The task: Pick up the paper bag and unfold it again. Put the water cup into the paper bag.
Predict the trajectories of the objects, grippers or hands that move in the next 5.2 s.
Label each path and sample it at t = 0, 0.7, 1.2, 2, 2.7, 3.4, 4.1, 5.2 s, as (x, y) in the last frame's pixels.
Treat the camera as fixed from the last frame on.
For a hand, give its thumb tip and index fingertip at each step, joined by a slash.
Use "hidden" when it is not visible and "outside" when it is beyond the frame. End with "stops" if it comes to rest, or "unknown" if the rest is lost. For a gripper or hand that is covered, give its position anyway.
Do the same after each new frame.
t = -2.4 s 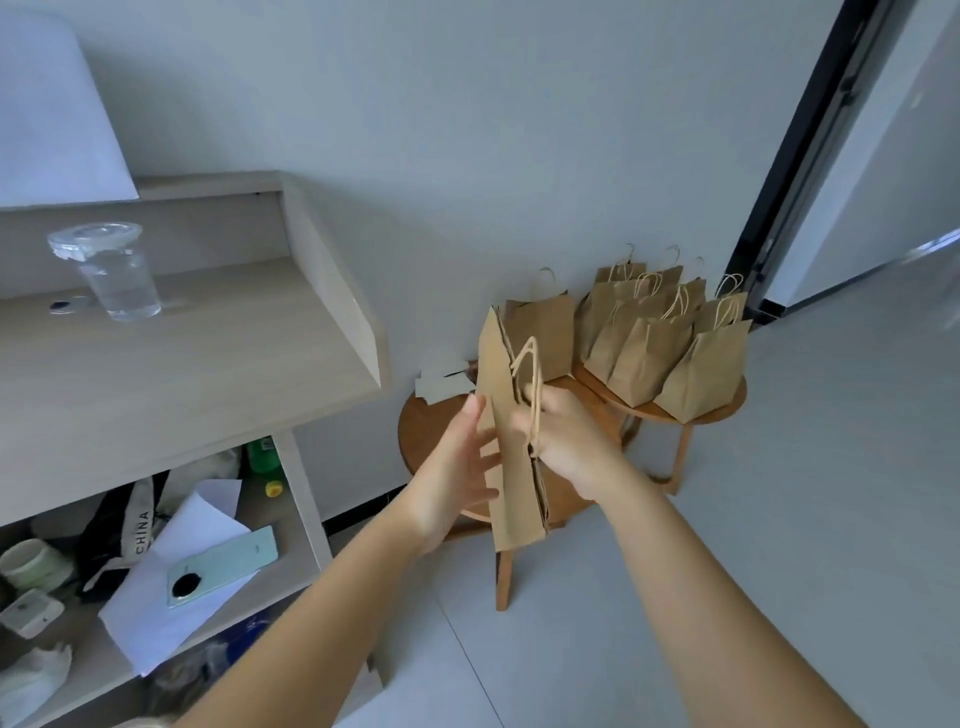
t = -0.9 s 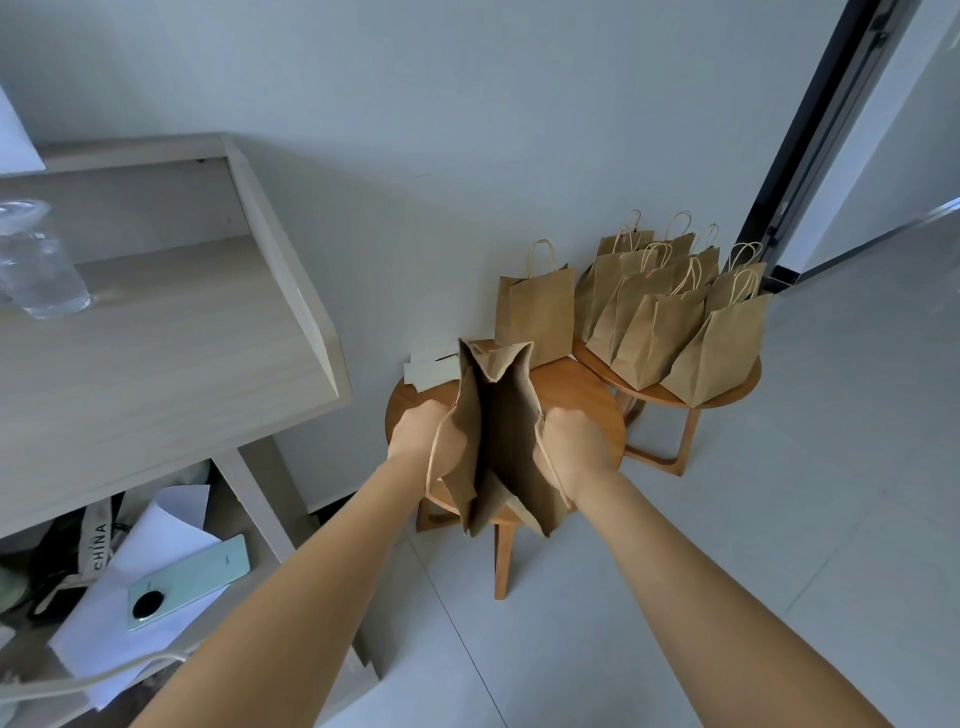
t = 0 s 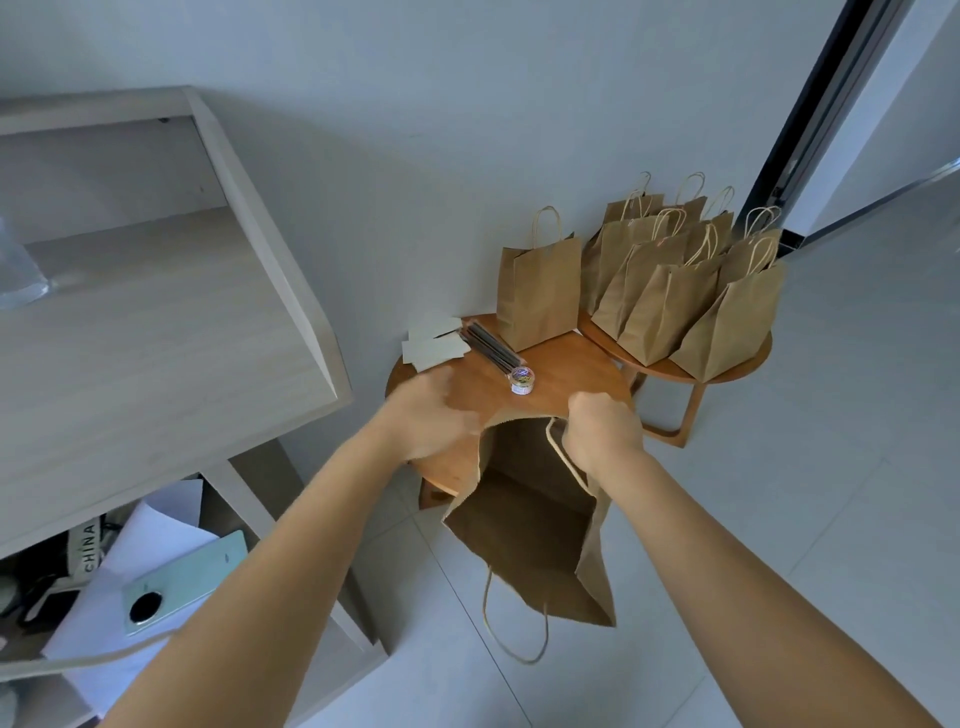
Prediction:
brown paper bag with handles: (533, 518) (519, 453) (515, 418) (505, 411) (505, 411) (505, 411) (505, 411) (518, 431)
clear lidded plastic water cup: (15, 267) (15, 267) (15, 267) (15, 267) outside (48, 173) (532, 283) (544, 295)
left hand: (477, 414)/(459, 380) (456, 401)/(448, 362) (468, 374)/(449, 353) (232, 149)/(235, 166) (5, 225)/outside (72, 170)/(13, 118) (540, 314)/(521, 264) (529, 405)/(496, 343)
right hand: (567, 416)/(575, 412) (530, 371)/(527, 375) (513, 340)/(505, 345) (222, 131)/(228, 146) outside outside (522, 278)/(504, 204) (533, 311)/(543, 253)

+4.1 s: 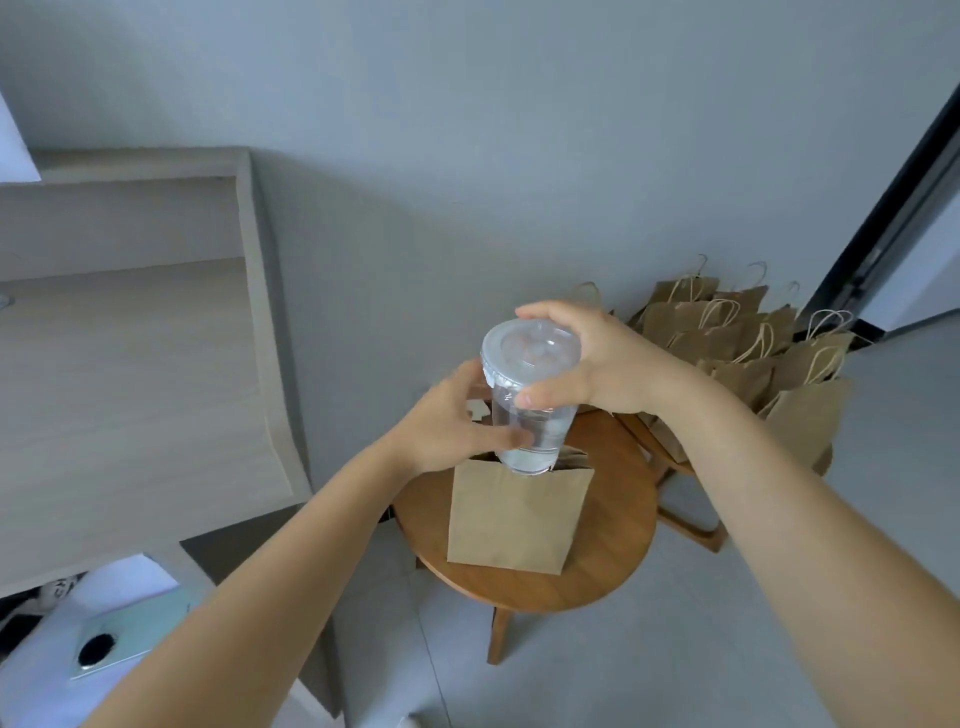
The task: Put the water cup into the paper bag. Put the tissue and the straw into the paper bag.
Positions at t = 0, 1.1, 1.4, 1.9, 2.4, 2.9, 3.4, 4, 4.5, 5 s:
brown paper bag with handles: (518, 510) (522, 513) (521, 501) (511, 501) (525, 512) (522, 521) (519, 524) (509, 530) stops
clear lidded plastic water cup: (531, 393) (552, 376) (567, 406) (540, 450) (522, 489) (516, 507) (498, 509) (508, 492) stops
left hand: (531, 434)/(522, 370) (530, 501)/(508, 423) (538, 499)/(518, 417) (519, 498)/(495, 425) (526, 506)/(500, 430) (527, 501)/(496, 425) (529, 490)/(500, 420) (506, 363)/(508, 370) (456, 397)/(454, 400) (474, 392)/(478, 392)
right hand: (509, 400)/(508, 309) (539, 410)/(561, 347) (548, 438)/(578, 378) (525, 483)/(537, 421) (524, 519)/(528, 469) (522, 531)/(518, 480) (506, 515)/(497, 473) (541, 383)/(542, 394) (504, 413)/(507, 420) (497, 412)/(500, 416)

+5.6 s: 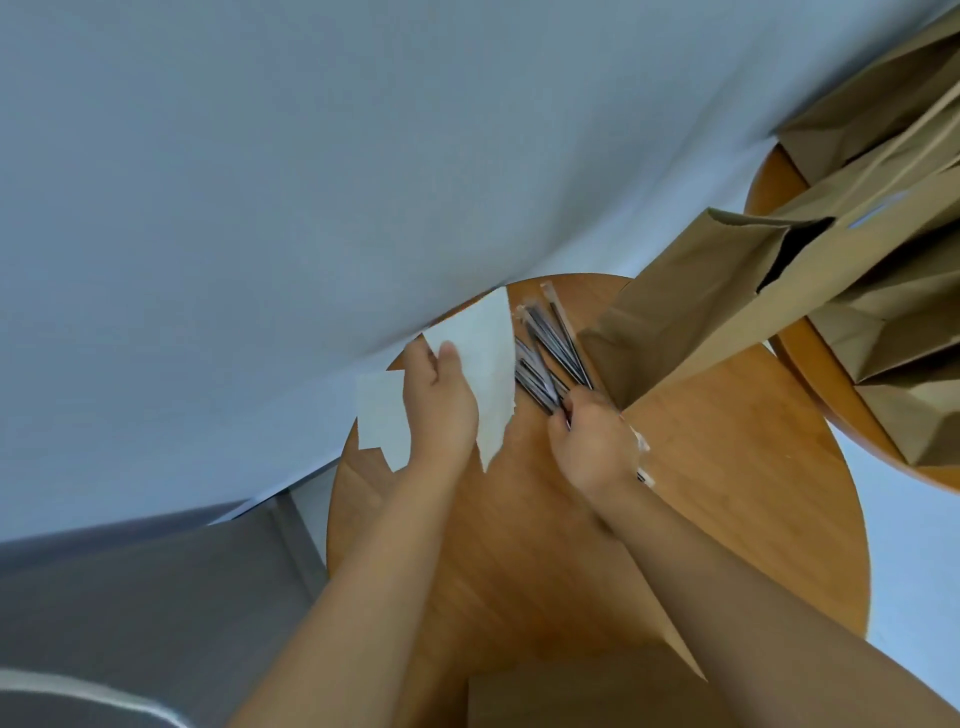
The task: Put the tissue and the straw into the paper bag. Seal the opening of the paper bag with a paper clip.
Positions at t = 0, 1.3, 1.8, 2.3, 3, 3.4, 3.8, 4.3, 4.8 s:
brown paper bag with handles: (585, 692) (585, 692) (613, 699) (607, 715) outside outside outside outside outside
white tissue: (480, 365) hidden hidden outside hidden hidden hidden hidden hidden
wrapped dark straw: (558, 393) hidden hidden outside hidden hidden hidden hidden hidden
left hand: (440, 339)/(449, 343) outside outside outside outside outside outside outside (626, 674)/(653, 700)

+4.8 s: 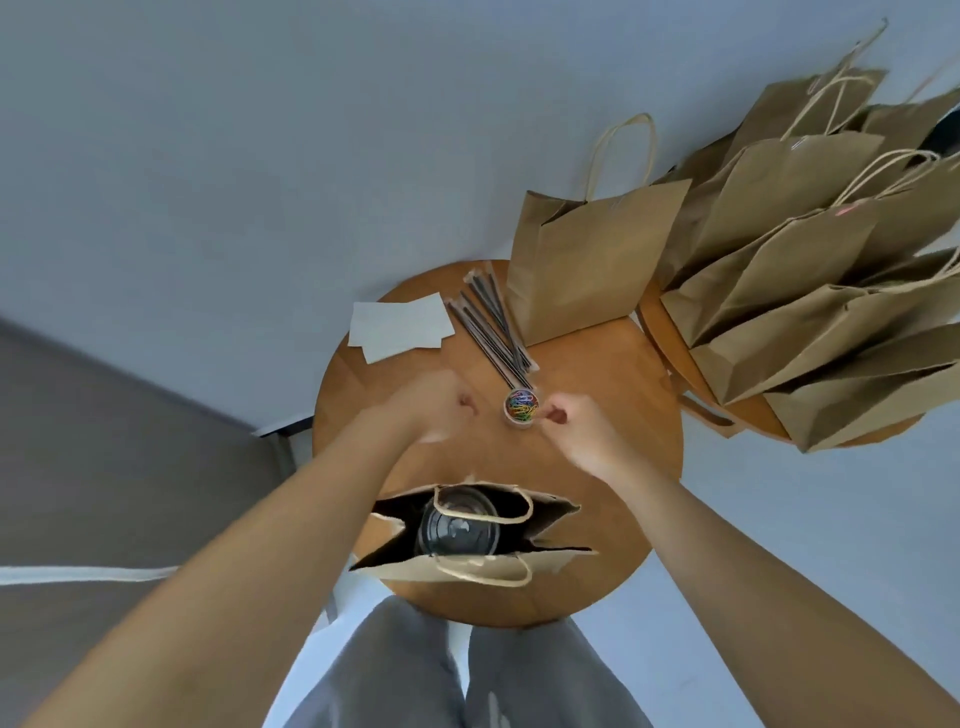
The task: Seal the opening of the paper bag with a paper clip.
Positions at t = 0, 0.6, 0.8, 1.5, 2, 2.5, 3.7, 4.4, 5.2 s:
small paper clip: hidden hidden hidden (522, 420) (550, 530) (514, 581) (475, 514) (476, 513) (473, 505)
left hand: (462, 409)/(472, 419) (485, 408)/(484, 419) (482, 411)/(486, 423) (407, 451)/(440, 418) (490, 551)/(489, 491) (483, 497)/(461, 515) (465, 503)/(455, 507) (460, 499)/(455, 504) (384, 510)/(369, 526)
right hand: (538, 420)/(531, 422) (530, 404)/(522, 393) (529, 404)/(526, 397) (523, 419)/(518, 413) (544, 505)/(540, 505) (516, 559)/(507, 566) (471, 496)/(457, 499) (475, 489)/(471, 494) (534, 531)/(544, 465)

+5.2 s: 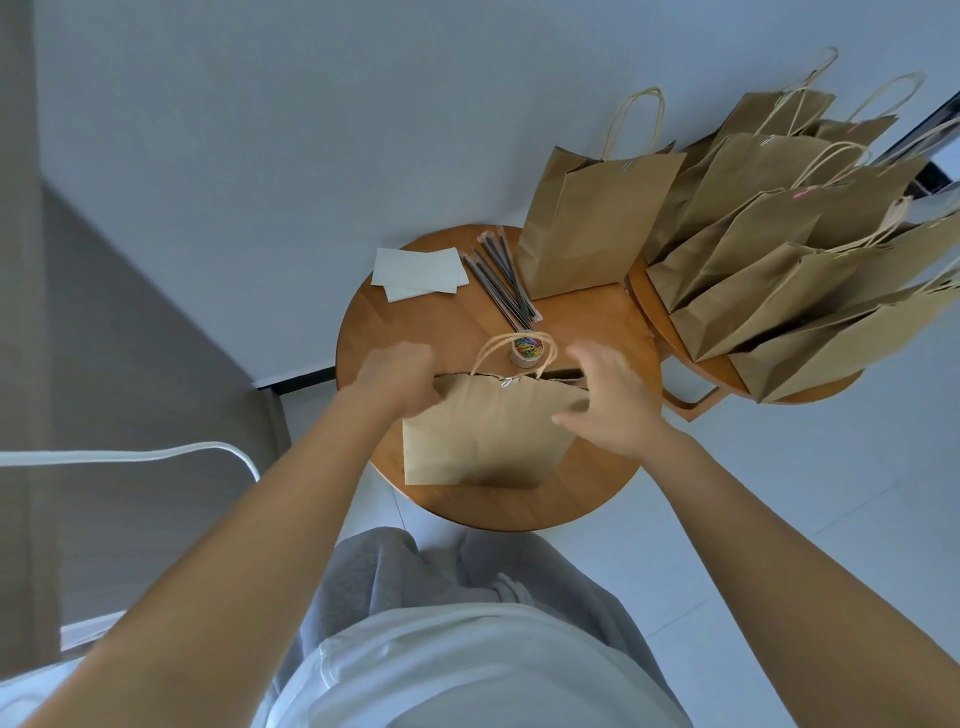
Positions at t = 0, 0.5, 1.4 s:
brown paper bag with handles: (487, 428) (572, 399) (644, 276)
small paper clip: (507, 383) (605, 348) (666, 227)
left hand: (430, 385)/(421, 392) (528, 357)/(513, 371) (617, 236)/(605, 253)
right hand: (557, 408)/(565, 357) (653, 342)/(654, 343) (701, 220)/(704, 228)

